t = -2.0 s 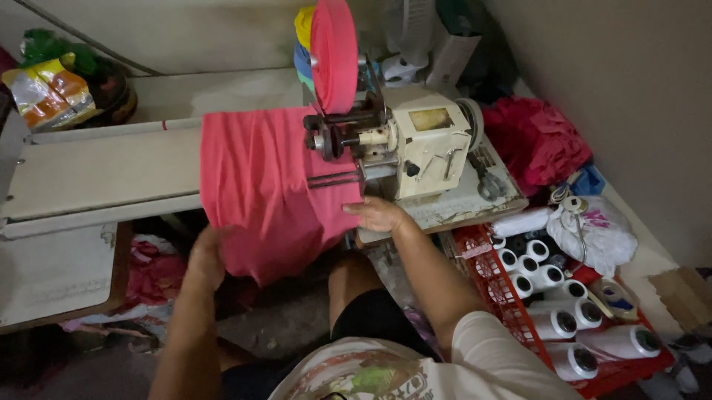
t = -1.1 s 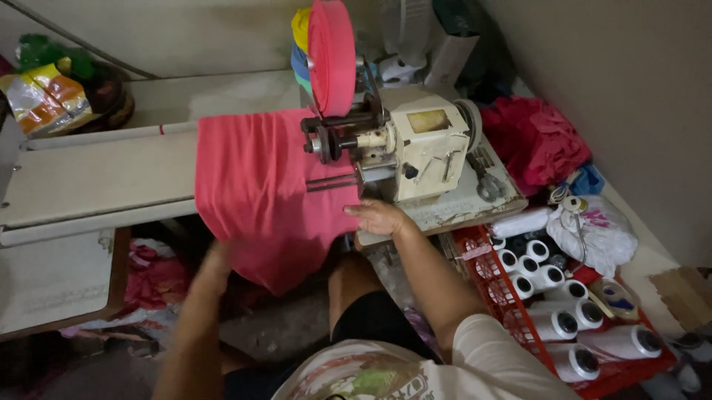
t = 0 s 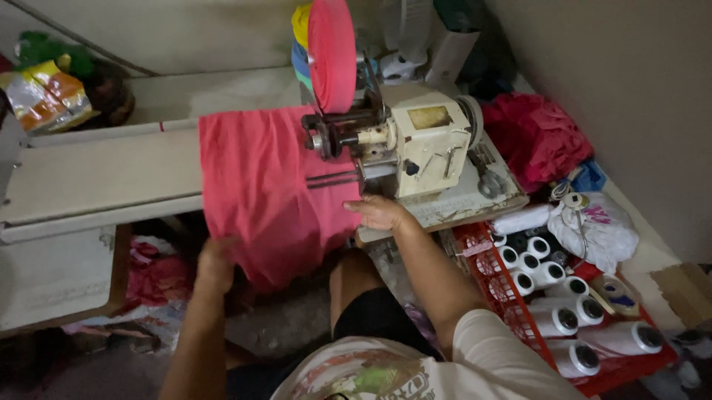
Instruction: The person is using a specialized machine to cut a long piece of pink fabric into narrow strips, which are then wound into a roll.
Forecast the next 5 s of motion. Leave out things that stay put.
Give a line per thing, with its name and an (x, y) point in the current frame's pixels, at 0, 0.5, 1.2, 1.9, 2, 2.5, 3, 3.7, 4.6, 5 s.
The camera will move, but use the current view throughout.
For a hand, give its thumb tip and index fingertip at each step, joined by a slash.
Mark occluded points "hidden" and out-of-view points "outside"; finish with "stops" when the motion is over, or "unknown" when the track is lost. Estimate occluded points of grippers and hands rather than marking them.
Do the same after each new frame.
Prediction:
left hand: (244, 235)/(240, 228) (240, 221)/(235, 216) (241, 239)/(238, 229) (236, 225)/(233, 218) (231, 221)/(231, 213) (257, 240)/(251, 231) (254, 251)/(252, 248) (245, 238)/(242, 230) (241, 223)/(235, 221) (249, 223)/(251, 218)

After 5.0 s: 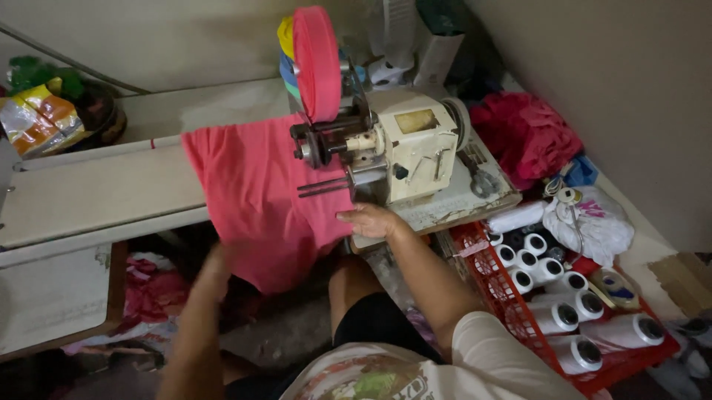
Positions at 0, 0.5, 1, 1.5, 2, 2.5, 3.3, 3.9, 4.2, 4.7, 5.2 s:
left hand: (245, 232)/(247, 227) (251, 262)/(248, 257) (244, 242)/(237, 239) (254, 255)/(251, 252) (228, 240)/(231, 242) (233, 227)/(233, 230) (246, 244)/(237, 244) (250, 247)/(244, 242) (246, 250)/(242, 246) (226, 242)/(226, 233) (238, 242)/(236, 236)

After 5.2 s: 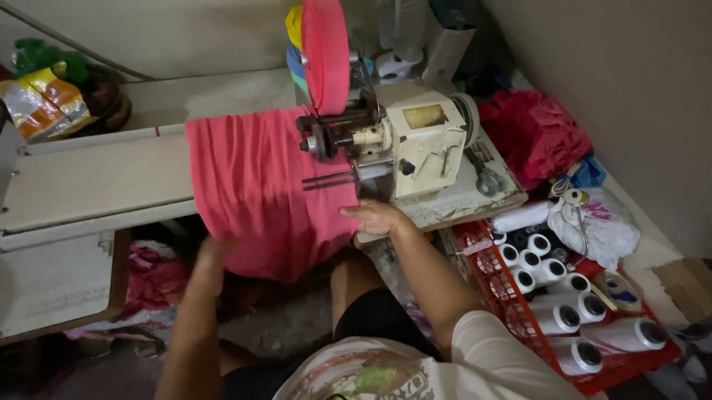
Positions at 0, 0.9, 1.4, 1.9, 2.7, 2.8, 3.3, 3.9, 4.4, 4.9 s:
left hand: (241, 234)/(239, 228) (273, 264)/(255, 253) (247, 265)/(240, 253) (223, 244)/(230, 231) (255, 251)/(256, 248) (254, 256)/(256, 254) (225, 238)/(227, 223) (241, 241)/(242, 239) (236, 242)/(239, 244) (215, 231)/(225, 226)

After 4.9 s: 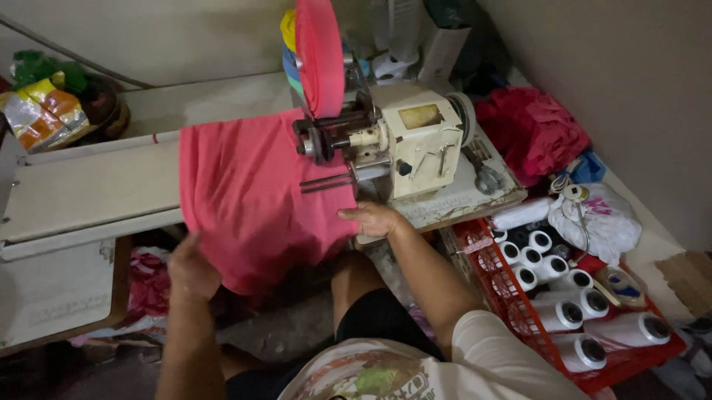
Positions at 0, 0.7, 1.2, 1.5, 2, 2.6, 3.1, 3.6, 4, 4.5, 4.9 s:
left hand: (215, 237)/(225, 232) (219, 245)/(222, 243) (240, 247)/(235, 237) (235, 247)/(232, 235) (246, 250)/(240, 248) (235, 255)/(234, 251) (237, 250)/(235, 246) (219, 244)/(214, 232) (211, 238)/(213, 229) (227, 250)/(222, 234) (229, 251)/(232, 239)

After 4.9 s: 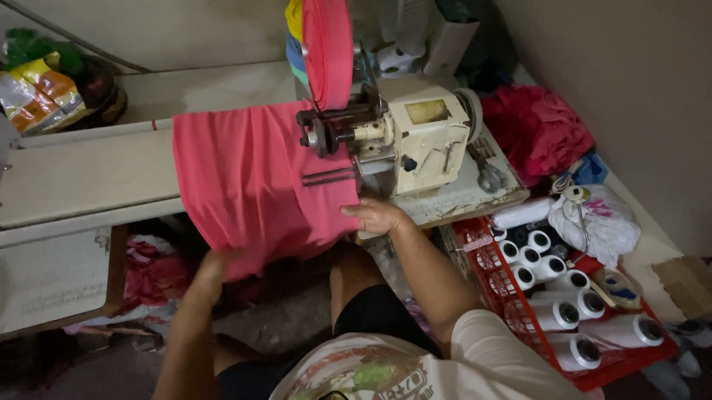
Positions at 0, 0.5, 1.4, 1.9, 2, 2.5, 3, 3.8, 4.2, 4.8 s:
pink fabric piece: (261, 187) (265, 190) (263, 186) (256, 189) (254, 190) (254, 179) (254, 158) (220, 152) stops
roll of pink fabric strip: (327, 51) (327, 51) (327, 51) (327, 51) (327, 51) (327, 51) (333, 40) (373, 107) (370, 114) (366, 109)
metal scissors: (487, 172) (487, 172) (487, 172) (487, 172) (487, 172) (487, 172) hidden hidden (491, 158) (484, 147)
left hand: (231, 241)/(235, 229) (241, 242)/(235, 235) (211, 232)/(212, 223) (201, 224)/(197, 214) (191, 220)/(184, 207) (173, 180)/(165, 147) (203, 163)/(190, 138) (332, 105)/(336, 92) (335, 85)/(343, 72) (320, 73)/(332, 61)
right hand: (341, 210)/(327, 207) (342, 211)/(329, 211) (341, 209)/(329, 208) (340, 210)/(329, 210) (340, 211)/(329, 210) (342, 197)/(347, 211) (348, 33)/(349, 25) (399, 66)/(404, 65) (489, 162)/(495, 159) (487, 178)/(489, 158)

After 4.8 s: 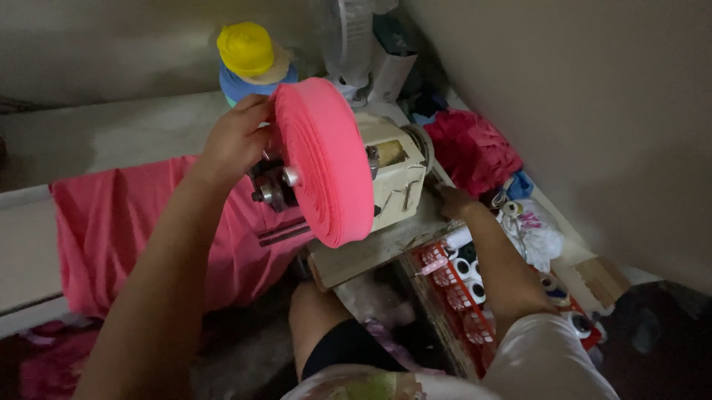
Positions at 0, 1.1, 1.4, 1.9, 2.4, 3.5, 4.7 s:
roll of pink fabric strip: (322, 162) (324, 168) (325, 165) (331, 164) (327, 161) (293, 117) outside
metal scissors: (436, 187) (348, 99) (400, 118) (455, 138) (432, 211) stops
left hand: (269, 131)/(281, 118) (275, 98)/(276, 104) (285, 108)/(275, 113) (251, 129)/(265, 115) (270, 87)/(278, 76) (249, 52)/(253, 39) outside
right hand: (441, 213)/(440, 193) (354, 126)/(333, 84) (333, 134)/(324, 111) (449, 163)/(455, 155) (430, 192)/(433, 178) (276, 105)/(284, 93) outside

